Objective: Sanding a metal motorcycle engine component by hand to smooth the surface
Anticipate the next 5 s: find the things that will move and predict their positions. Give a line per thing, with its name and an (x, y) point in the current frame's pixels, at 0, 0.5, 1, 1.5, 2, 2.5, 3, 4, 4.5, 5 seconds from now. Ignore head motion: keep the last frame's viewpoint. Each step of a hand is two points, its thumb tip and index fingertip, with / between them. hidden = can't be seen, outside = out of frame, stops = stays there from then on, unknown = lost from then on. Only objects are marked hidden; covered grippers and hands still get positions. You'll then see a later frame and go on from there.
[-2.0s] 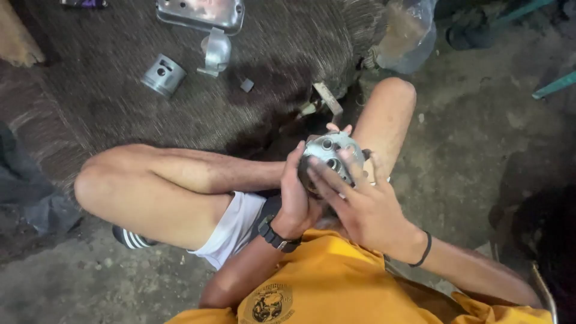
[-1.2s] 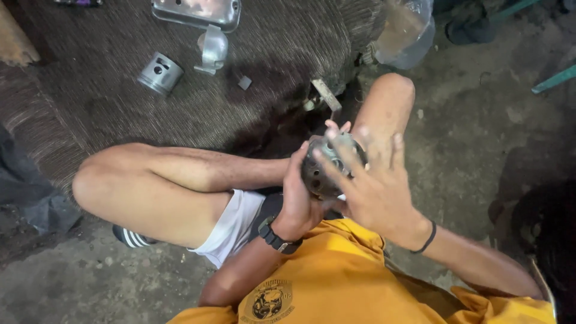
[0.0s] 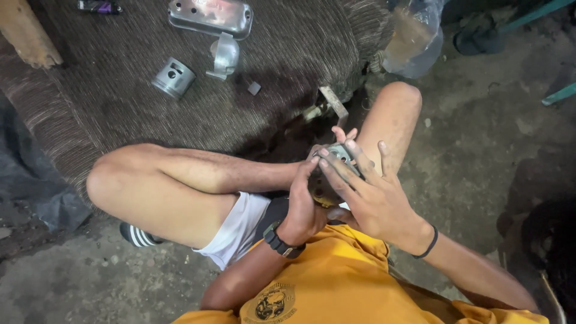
round metal hub with holes: (333, 175) (332, 175) (334, 176) (336, 178) (335, 176) (337, 173) (340, 180) (345, 176) (333, 177) (337, 172)
right hand: (333, 215)/(325, 163) (338, 211)/(329, 160) (338, 206)/(332, 159) (335, 210)/(332, 164) (333, 208)/(331, 161) (329, 215)/(321, 170) (338, 213)/(332, 165) (343, 225)/(328, 181) (336, 222)/(324, 179) (340, 218)/(319, 185)

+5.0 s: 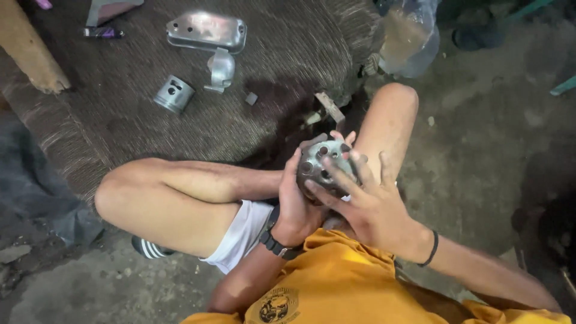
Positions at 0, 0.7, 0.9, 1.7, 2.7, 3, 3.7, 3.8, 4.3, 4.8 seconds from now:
round metal hub with holes: (327, 170) (325, 154) (325, 137) (276, 92) (265, 87) (262, 91) (272, 76) (267, 64) (264, 52) (264, 56)
left hand: (299, 151)/(325, 138) (299, 131)/(327, 116) (301, 114)/(339, 97) (254, 76)/(285, 71) (243, 78)/(272, 65) (240, 81)/(272, 67) (275, 58)/(274, 62) (269, 50)/(265, 52) (270, 54)/(249, 38) (180, 12)/(143, 9)
right hand: (335, 215)/(312, 184) (328, 201)/(311, 168) (324, 197)/(314, 157) (290, 120)/(290, 75) (290, 145)/(268, 107) (275, 141)/(269, 102) (318, 78)/(311, 81) (334, 82)/(324, 87) (339, 88)/(336, 85) (347, 88)/(343, 87)

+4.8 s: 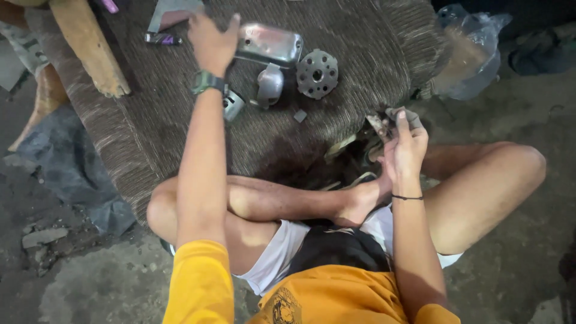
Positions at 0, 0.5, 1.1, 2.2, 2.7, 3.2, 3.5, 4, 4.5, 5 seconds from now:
oblong shiny metal cover: (266, 44) (265, 49) (278, 38) (339, 136) (303, 138) (297, 141) (298, 133) (304, 131) (302, 134) (301, 136)
left hand: (236, 19)/(201, 12) (268, 55)/(232, 29) (255, 24)/(254, 22) (287, 123)/(310, 128) (253, 130)/(276, 130) (250, 135)/(274, 132) (255, 126)/(277, 122) (254, 131)/(276, 129) (254, 135)/(271, 135) (256, 133)/(277, 132)
right hand: (403, 116)/(399, 113) (403, 117)/(402, 112) (417, 125)/(414, 118) (389, 133)/(394, 123) (326, 170)/(319, 137) (318, 151)/(313, 143) (313, 176)/(305, 133) (306, 197)/(297, 152) (310, 190)/(302, 145) (310, 146)/(303, 131)

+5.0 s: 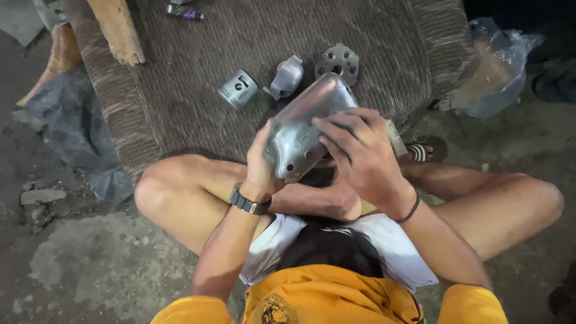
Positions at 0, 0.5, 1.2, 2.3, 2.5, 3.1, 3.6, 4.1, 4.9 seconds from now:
oblong shiny metal cover: (311, 127) (311, 125) (322, 142) (316, 145) (321, 140) (315, 151) (324, 158) stops
left hand: (266, 118)/(288, 120) (269, 115)/(293, 114) (276, 132)/(300, 129) (293, 134)/(305, 129) (286, 133)/(302, 131) (282, 154)/(296, 150) (282, 161)/(302, 165) (284, 164)/(306, 162) (282, 161)/(305, 159)
right hand: (319, 138)/(314, 122) (322, 135)/(321, 130) (352, 169)/(344, 171) (330, 173)/(330, 125) (310, 194)/(310, 147) (312, 203)/(312, 157) (319, 235)/(302, 179) (327, 218)/(321, 180) (352, 201)/(338, 143)

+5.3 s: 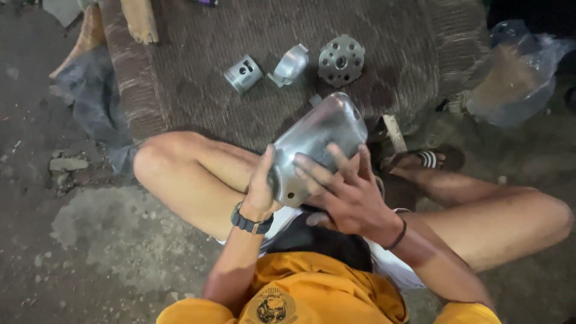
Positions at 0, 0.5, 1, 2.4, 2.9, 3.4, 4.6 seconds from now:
left hand: (264, 146)/(294, 150) (268, 142)/(299, 146) (269, 143)/(298, 136) (258, 139)/(290, 138) (270, 149)/(297, 141) (274, 153)/(301, 146) (277, 154)/(304, 149)
right hand: (304, 226)/(297, 171) (301, 197)/(309, 150) (317, 186)/(321, 121) (316, 205)/(315, 177) (317, 200)/(315, 139) (326, 185)/(327, 130) (321, 196)/(323, 137)

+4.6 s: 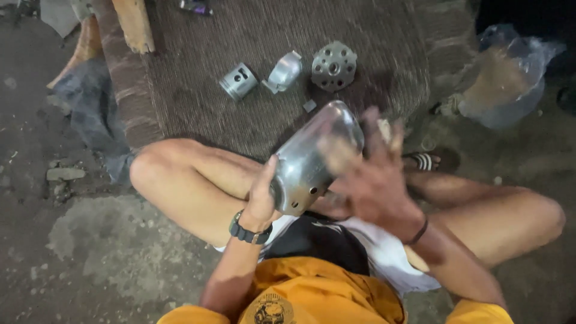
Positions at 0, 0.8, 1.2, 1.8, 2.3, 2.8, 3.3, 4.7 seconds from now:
left hand: (273, 160)/(300, 154) (284, 154)/(296, 166) (287, 156)/(297, 160) (276, 160)/(296, 157) (276, 160)/(297, 153) (311, 214)/(308, 183) (307, 199)/(312, 191) (309, 201)/(316, 186)
right hand: (317, 201)/(318, 142) (319, 206)/(319, 149) (320, 204)/(311, 159) (310, 203)/(314, 174) (329, 182)/(323, 133) (324, 197)/(308, 155) (313, 215)/(303, 174) (321, 206)/(310, 169)

